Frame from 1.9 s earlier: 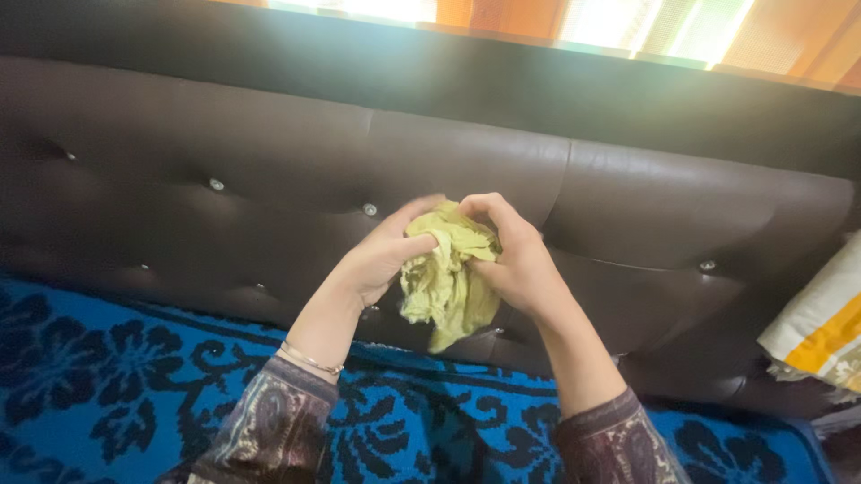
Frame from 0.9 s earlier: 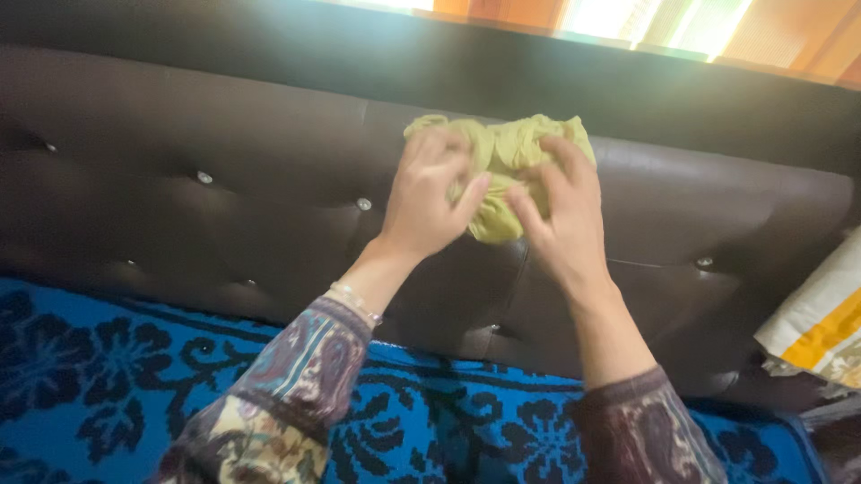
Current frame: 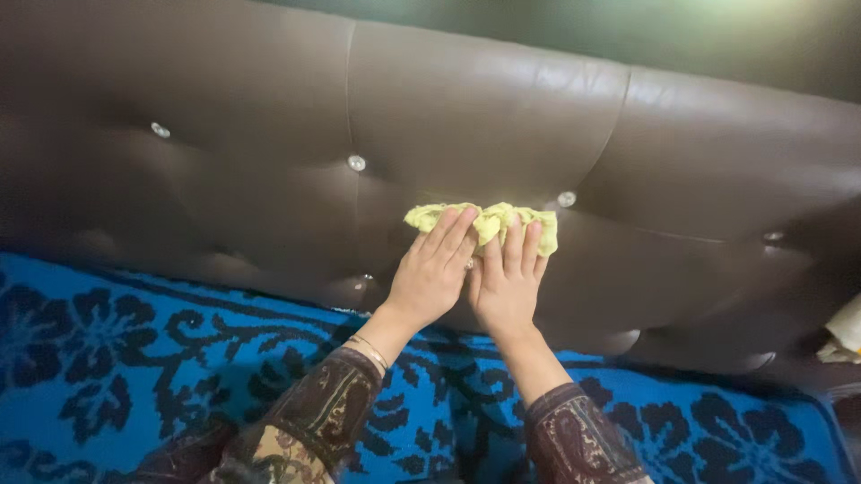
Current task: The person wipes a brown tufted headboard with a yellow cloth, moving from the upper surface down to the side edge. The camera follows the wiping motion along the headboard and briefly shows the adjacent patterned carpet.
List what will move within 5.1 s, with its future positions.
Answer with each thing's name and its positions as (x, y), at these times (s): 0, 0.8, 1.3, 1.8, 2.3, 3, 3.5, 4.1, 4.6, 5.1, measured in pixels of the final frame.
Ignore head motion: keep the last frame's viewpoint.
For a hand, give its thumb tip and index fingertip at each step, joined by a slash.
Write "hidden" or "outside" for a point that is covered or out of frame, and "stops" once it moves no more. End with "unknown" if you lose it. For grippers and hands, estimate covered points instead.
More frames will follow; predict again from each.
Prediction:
yellow cloth: (484, 225) (482, 262) (517, 258) (461, 226) (425, 191) (508, 220) (535, 227) (541, 250) (550, 205) (568, 196)
left hand: (463, 263)/(473, 227) (461, 281)/(478, 253) (486, 275)/(508, 241) (430, 239)/(451, 210) (402, 211)/(405, 174) (493, 245)/(503, 219) (519, 249)/(532, 220) (532, 270)/(540, 252) (541, 230)/(551, 208) (545, 221)/(561, 193)
right hand: (477, 262)/(491, 230) (490, 285)/(488, 269) (526, 276)/(535, 260) (483, 242)/(483, 230) (458, 207)/(451, 188) (522, 233)/(528, 226) (549, 246)/(557, 237) (557, 265)/(561, 252) (568, 225)/(576, 219) (584, 215)/(590, 206)

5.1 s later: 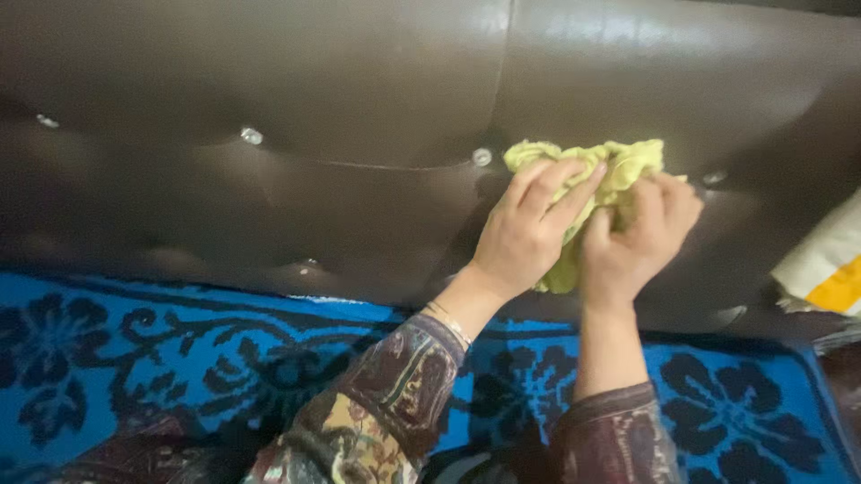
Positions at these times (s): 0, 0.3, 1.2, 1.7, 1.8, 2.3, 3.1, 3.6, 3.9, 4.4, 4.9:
yellow cloth: (592, 192) (568, 253) (508, 255) (450, 288) (455, 289) (449, 292) (463, 273) (468, 269) (478, 261) (473, 273) (531, 233)
left hand: (563, 224)/(585, 190) (555, 279)/(574, 251) (482, 272)/(502, 246) (439, 304)/(453, 280) (441, 301)/(455, 276) (455, 304)/(466, 278) (468, 281)/(485, 248) (472, 279)/(488, 256) (474, 282)/(492, 253) (471, 286)/(484, 264) (518, 275)/(536, 250)
right hand: (610, 214)/(618, 204) (575, 256)/(593, 250) (520, 269)/(534, 254) (470, 294)/(471, 280) (470, 293)/(470, 276) (472, 290)/(476, 275) (479, 263)/(488, 261) (482, 268)/(491, 266) (489, 258)/(497, 258) (490, 270)/(495, 265) (535, 250)/(551, 251)

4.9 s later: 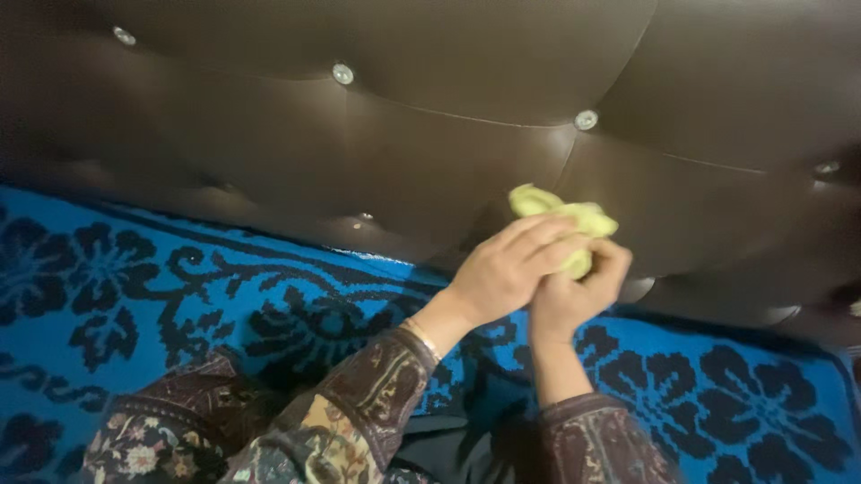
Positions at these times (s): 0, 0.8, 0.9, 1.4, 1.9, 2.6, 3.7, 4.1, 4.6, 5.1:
yellow cloth: (565, 229) (608, 236) (606, 237) (578, 222) (548, 226) (547, 246) (440, 246) (421, 240) (428, 228) (433, 213)
left hand: (549, 269)/(570, 245) (580, 271)/(613, 244) (579, 271)/(613, 243) (563, 260)/(595, 228) (490, 257)/(546, 196) (426, 208)/(448, 147) (447, 212)/(442, 179) (430, 217)/(413, 152) (437, 227)/(416, 148) (435, 233)/(412, 150)
right hand: (565, 246)/(581, 248) (585, 250)/(614, 244) (584, 251)/(611, 242) (558, 249)/(587, 225) (494, 251)/(537, 214) (522, 272)/(516, 248) (446, 270)/(468, 214) (463, 209)/(468, 144) (438, 225)/(435, 169) (438, 201)/(452, 148)

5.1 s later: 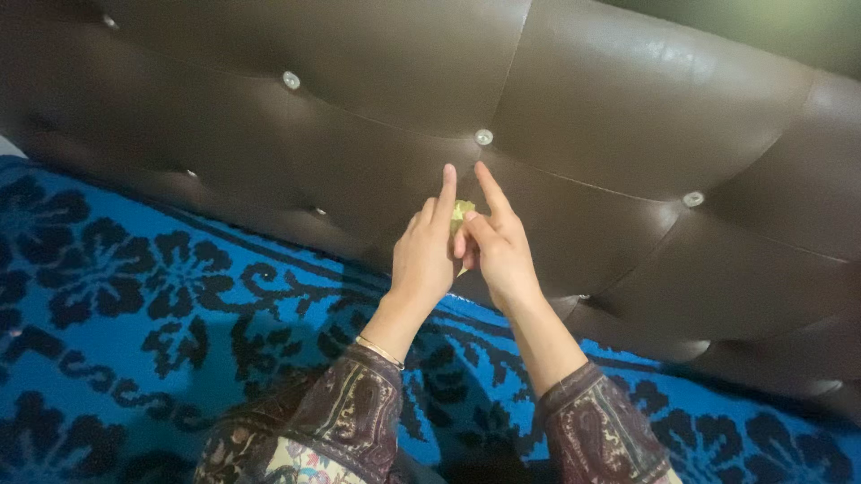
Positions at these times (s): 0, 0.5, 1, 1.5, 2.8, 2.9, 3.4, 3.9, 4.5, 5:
yellow cloth: (460, 226) (459, 226) (457, 219) (458, 219) (488, 263) (488, 264) (487, 267) (475, 269) (482, 261) (482, 254)
left hand: (460, 245)/(445, 168) (464, 247)/(446, 168) (458, 234)/(441, 165) (454, 242)/(441, 165) (496, 242)/(498, 222) (499, 244)/(500, 224) (503, 236)/(496, 232) (481, 216)/(484, 227) (486, 238)/(467, 169) (477, 253)/(477, 173)
right hand: (470, 215)/(480, 168) (463, 211)/(477, 166) (457, 218)/(471, 175) (458, 224)/(467, 181) (524, 219)/(519, 230) (536, 216)/(523, 225) (522, 202)/(512, 184) (544, 204)/(524, 196) (504, 210)/(511, 171) (495, 213)/(509, 168)

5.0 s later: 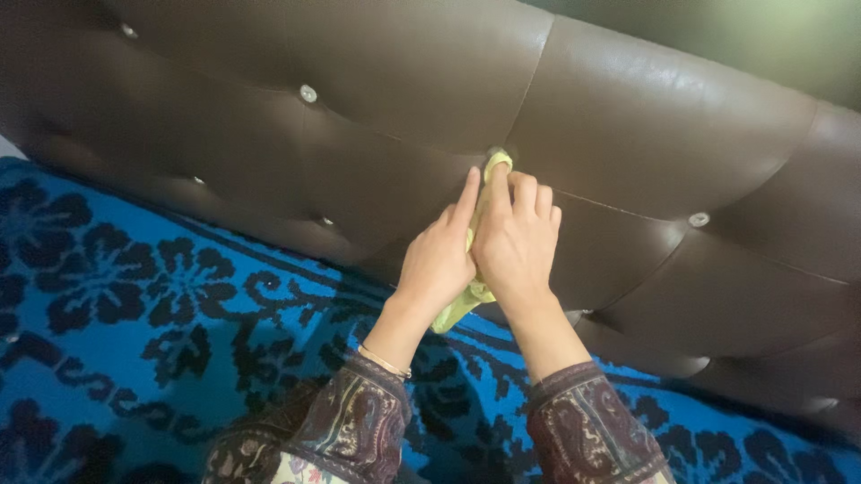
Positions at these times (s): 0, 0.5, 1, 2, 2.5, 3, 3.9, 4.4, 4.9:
yellow cloth: (475, 249) (478, 251) (471, 247) (474, 245) (469, 242) (469, 247) (471, 272) (497, 245) (554, 268)
left hand: (470, 248)/(469, 169) (473, 251)/(477, 170) (468, 246)/(467, 167) (467, 247)/(465, 166) (465, 247)/(465, 167) (467, 248)/(463, 173) (472, 213)/(476, 182) (486, 231)/(477, 180) (491, 263)/(488, 200)
right hand: (487, 208)/(500, 163) (488, 217)/(495, 170) (480, 206)/(483, 159) (485, 206)/(503, 156) (479, 210)/(486, 167) (485, 201)/(497, 155) (460, 266)/(472, 207) (515, 224)/(506, 192) (582, 235)/(577, 212)

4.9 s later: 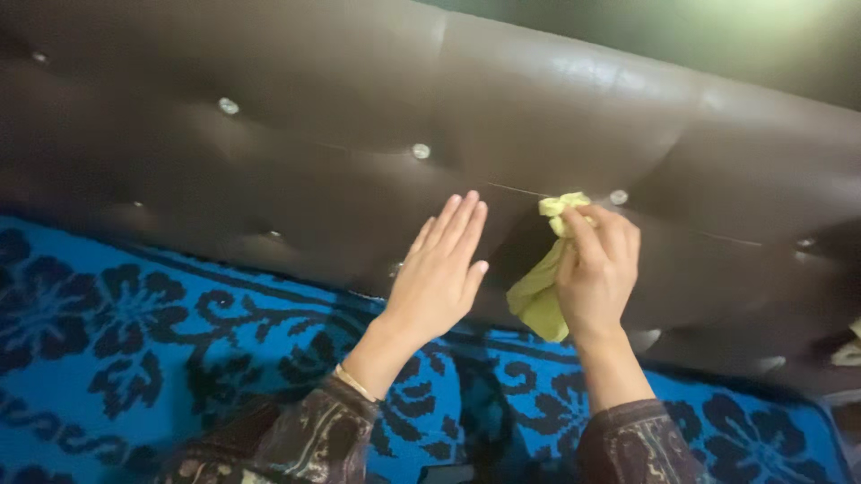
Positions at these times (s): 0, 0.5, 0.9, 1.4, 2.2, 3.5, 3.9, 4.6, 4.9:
yellow cloth: (549, 269) (565, 263) (563, 263) (536, 336) (511, 309) (461, 273) (435, 274) (478, 309) (479, 304)
left hand: (486, 264)/(482, 202) (509, 273)/(515, 206) (517, 255)/(526, 184) (509, 251)/(523, 186) (511, 284)/(509, 263) (417, 271)/(420, 258) (404, 276)/(407, 263) (459, 319)/(465, 313) (464, 323)/(465, 318)
right hand: (576, 237)/(570, 214) (582, 236)/(594, 196) (581, 239)/(595, 199) (554, 294)/(556, 272) (516, 318)/(541, 269) (448, 285)/(447, 268) (415, 287)/(416, 268) (488, 319)/(487, 304) (477, 319)/(483, 303)

